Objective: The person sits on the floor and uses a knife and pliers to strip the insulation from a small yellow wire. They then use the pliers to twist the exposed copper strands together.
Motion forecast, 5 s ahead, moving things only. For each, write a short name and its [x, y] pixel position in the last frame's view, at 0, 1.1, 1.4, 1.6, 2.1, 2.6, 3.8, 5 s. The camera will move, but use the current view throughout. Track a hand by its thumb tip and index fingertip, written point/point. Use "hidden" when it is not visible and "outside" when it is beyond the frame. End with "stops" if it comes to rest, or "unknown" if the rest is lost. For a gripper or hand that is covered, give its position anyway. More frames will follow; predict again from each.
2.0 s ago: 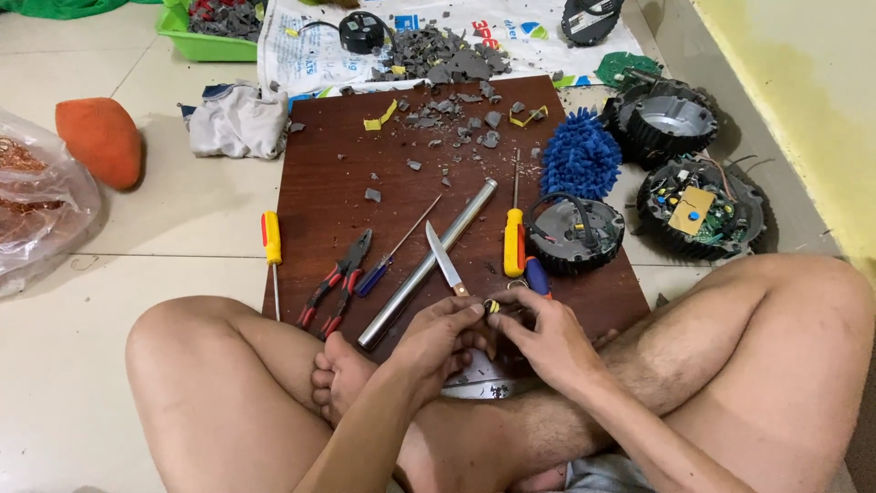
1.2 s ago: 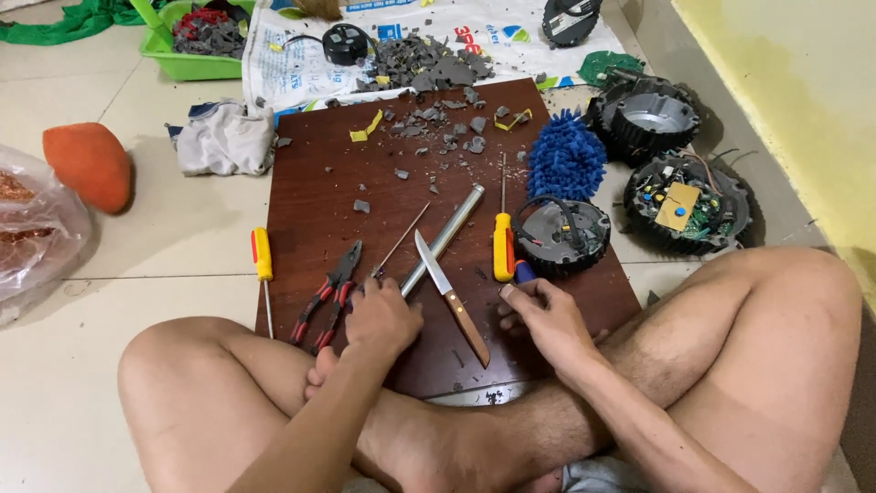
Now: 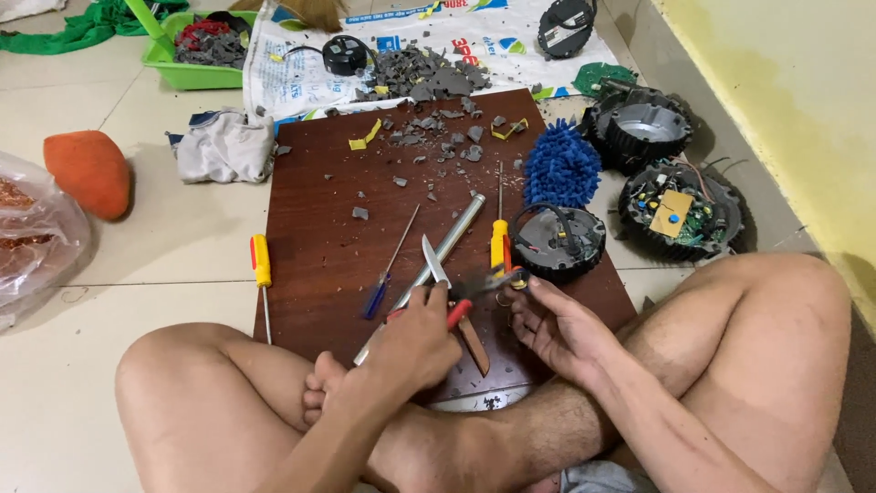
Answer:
red and black pliers: [452, 300] [467, 317] [469, 322] [475, 320] [473, 317] [465, 315] [444, 327] [457, 320]
small yellow-wrapped wire coil: [519, 279] [518, 285] [520, 284] [518, 287] [522, 280] [520, 283] [496, 313] [507, 295]
left hand: [439, 341]/[440, 292] [470, 337]/[444, 313] [467, 346]/[448, 332] [465, 351]/[465, 346] [468, 342]/[453, 323] [455, 342]/[444, 302] [438, 364]/[442, 315] [467, 346]/[449, 304]
right hand: [531, 279]/[531, 281] [530, 293]/[524, 277] [536, 286]/[526, 276] [534, 286]/[521, 281] [537, 285]/[526, 273] [536, 282]/[526, 279] [503, 316]/[503, 313] [530, 300]/[515, 292]

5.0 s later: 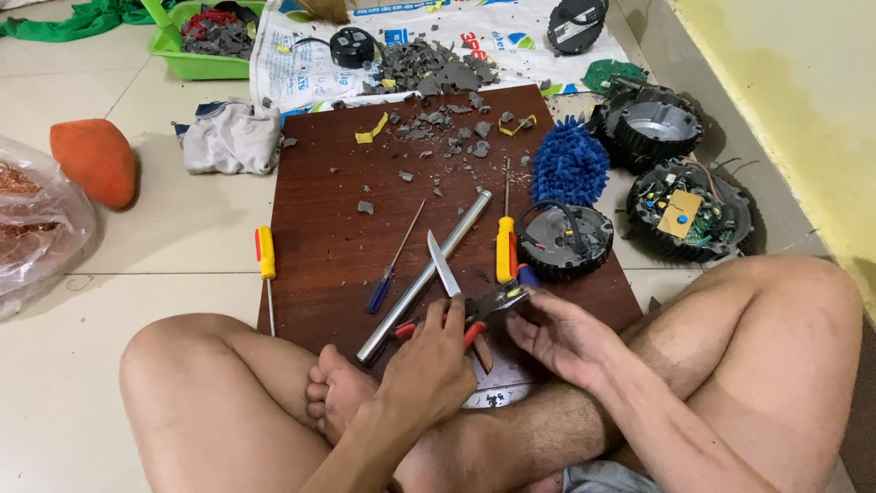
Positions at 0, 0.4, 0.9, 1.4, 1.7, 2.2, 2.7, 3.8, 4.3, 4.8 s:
small yellow-wrapped wire coil: [513, 293] [521, 293] [520, 292] [524, 290] [523, 290] [515, 297] [527, 288] [517, 305] [512, 313] [511, 313]
left hand: [472, 344]/[454, 301] [449, 344]/[449, 306] [459, 342]/[453, 315] [448, 346]/[448, 298] [443, 351]/[450, 297] [440, 347]/[443, 339] [467, 352]/[461, 312] [453, 360]/[460, 292] [469, 350]/[451, 302] [484, 349]/[451, 314]
right hand: [536, 298]/[521, 290] [537, 291]/[524, 287] [537, 293]/[522, 290] [539, 290]/[526, 286] [538, 289]/[525, 286] [534, 296]/[523, 290] [549, 284]/[533, 282] [532, 303]/[518, 301] [526, 312]/[515, 310] [524, 312]/[511, 310]

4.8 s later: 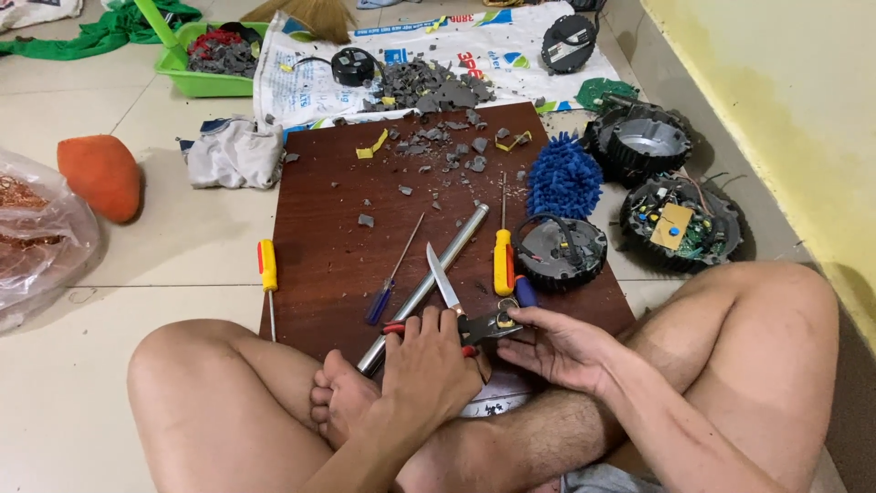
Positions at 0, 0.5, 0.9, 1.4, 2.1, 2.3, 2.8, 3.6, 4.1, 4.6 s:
red and black pliers: [458, 333] [463, 332] [463, 324] [495, 282] [488, 284] [503, 281] [507, 283] [461, 296] [361, 284] [352, 288]
small yellow-wrapped wire coil: [505, 319] [508, 319] [502, 303] hidden hidden hidden hidden [530, 298] stops
left hand: [479, 354]/[447, 320] [481, 356]/[452, 324] [482, 351]/[446, 325] [511, 294]/[499, 300] [497, 308]/[502, 301] [512, 300]/[513, 292] [520, 296]/[520, 307] [456, 323]/[453, 292] [384, 294]/[356, 272] [472, 312]/[445, 308]
right hand: [518, 318]/[505, 316] [521, 317]/[511, 314] [530, 291]/[502, 306] [477, 384]/[461, 330] [466, 386]/[476, 328] [461, 386]/[477, 328] [471, 384]/[490, 325] [545, 294]/[527, 297] [542, 291]/[543, 297] [543, 299]/[528, 291]

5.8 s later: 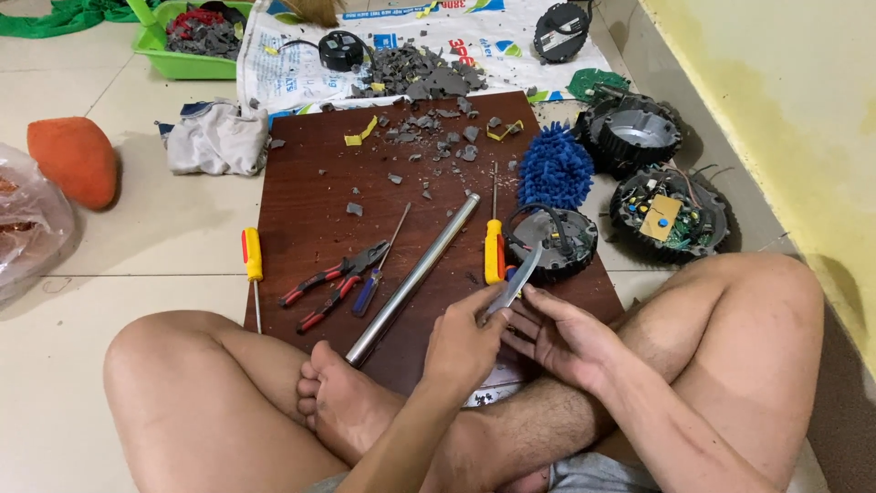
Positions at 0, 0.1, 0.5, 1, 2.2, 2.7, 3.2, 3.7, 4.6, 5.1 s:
wooden-handled knife: [493, 307] [490, 304] [497, 306] [511, 302] [509, 303] [519, 307] [478, 303] [481, 302] [461, 307] [461, 305]
small yellow-wrapped wire coil: [519, 290] [516, 291] [517, 289] [521, 290] [522, 296] [528, 291] [533, 289] [506, 302] [497, 297] [492, 293]
left hand: [507, 316]/[505, 290] [499, 314]/[497, 287] [507, 298]/[507, 297] [510, 304]/[516, 290] [507, 301]/[517, 289] [514, 311]/[526, 299] [514, 292]/[495, 275] [505, 316]/[500, 297] [493, 305]/[487, 298] [486, 308]/[484, 299]
right hand: [526, 287]/[525, 290] [527, 283]/[527, 292] [532, 279]/[524, 291] [535, 281]/[525, 297] [531, 277]/[524, 298] [545, 278]/[522, 297] [543, 270]/[537, 301] [526, 271]/[518, 302] [518, 295]/[515, 301] [529, 289]/[527, 298]

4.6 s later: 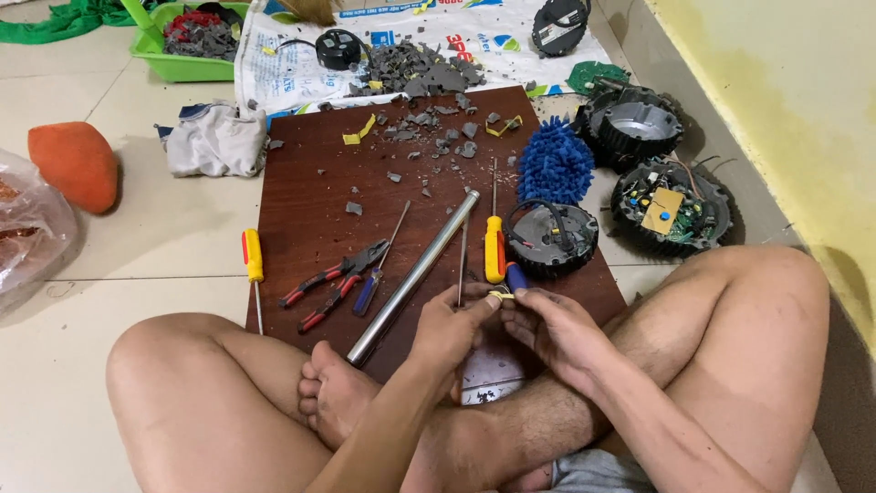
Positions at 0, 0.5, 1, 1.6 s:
small yellow-wrapped wire coil: [498, 296] [493, 292] [485, 290] [464, 276]
left hand: [493, 304]/[488, 296] [487, 307]/[485, 297] [473, 283]/[476, 287] [448, 275]/[456, 277]

